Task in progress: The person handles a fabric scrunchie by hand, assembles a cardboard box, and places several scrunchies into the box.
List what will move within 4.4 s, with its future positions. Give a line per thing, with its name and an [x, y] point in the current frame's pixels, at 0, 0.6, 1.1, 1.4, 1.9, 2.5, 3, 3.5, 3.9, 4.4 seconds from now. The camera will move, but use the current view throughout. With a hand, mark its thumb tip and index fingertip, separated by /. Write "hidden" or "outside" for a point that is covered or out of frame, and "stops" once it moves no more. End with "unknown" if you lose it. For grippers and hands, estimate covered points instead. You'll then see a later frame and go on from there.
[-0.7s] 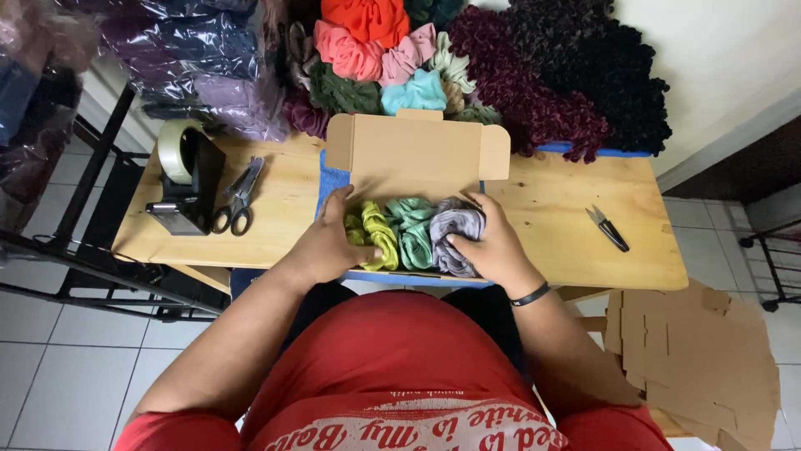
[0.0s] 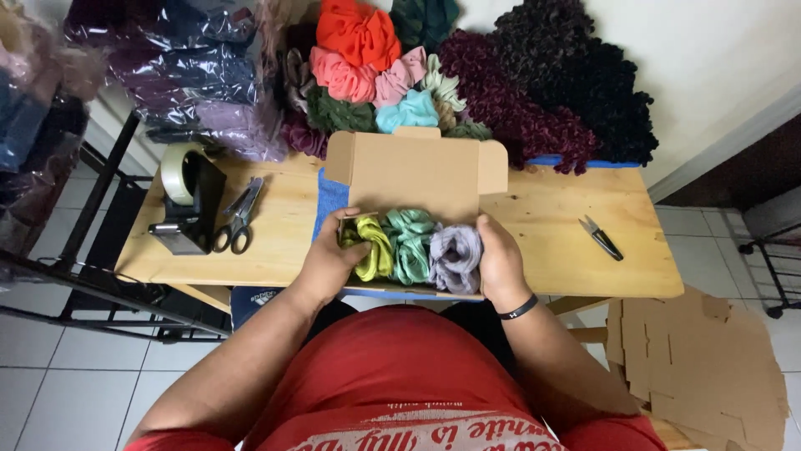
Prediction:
brown cardboard box: [413, 219] [414, 215] [416, 219] [415, 226] [411, 244] stops
left hand: [372, 245]/[360, 211] [350, 221]/[345, 195] [339, 213]/[336, 192] [347, 224]/[345, 193] [338, 229]/[347, 213] [382, 269]/[381, 253] [385, 270]/[384, 254] [397, 286]/[394, 258] [400, 304]/[417, 255] [364, 287]/[368, 222]
right hand: [482, 217]/[466, 214] [496, 211]/[479, 197] [488, 220]/[485, 195] [485, 226]/[480, 200] [482, 226]/[475, 211] [453, 263]/[447, 248] [436, 270]/[434, 254] [436, 280]/[428, 259] [430, 302]/[420, 250] [458, 291]/[451, 222]

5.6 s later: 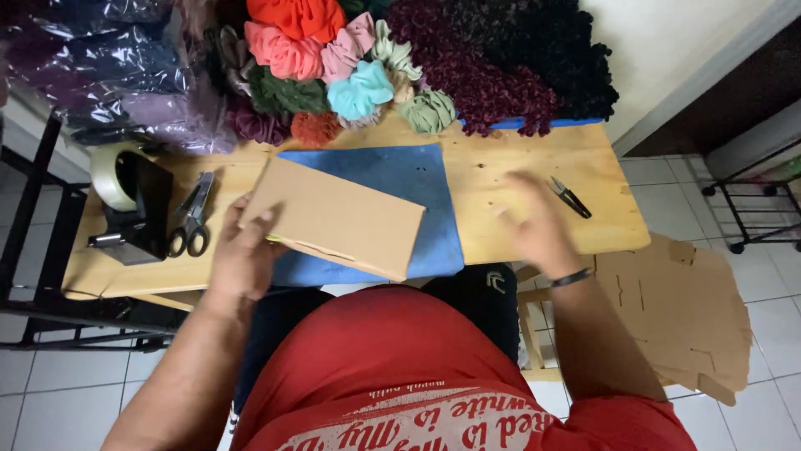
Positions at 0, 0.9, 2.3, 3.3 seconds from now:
brown cardboard box: [335, 217] [303, 258] [591, 180] [582, 167]
black thread snips: [569, 197] [500, 201] [453, 185] [460, 157]
left hand: [270, 212]/[258, 194] [225, 253]/[226, 235] [294, 234]/[285, 205] [382, 206]/[382, 168]
right hand: [501, 216]/[503, 182] [500, 206]/[500, 191] [571, 233]/[634, 207] [471, 166]/[471, 166]

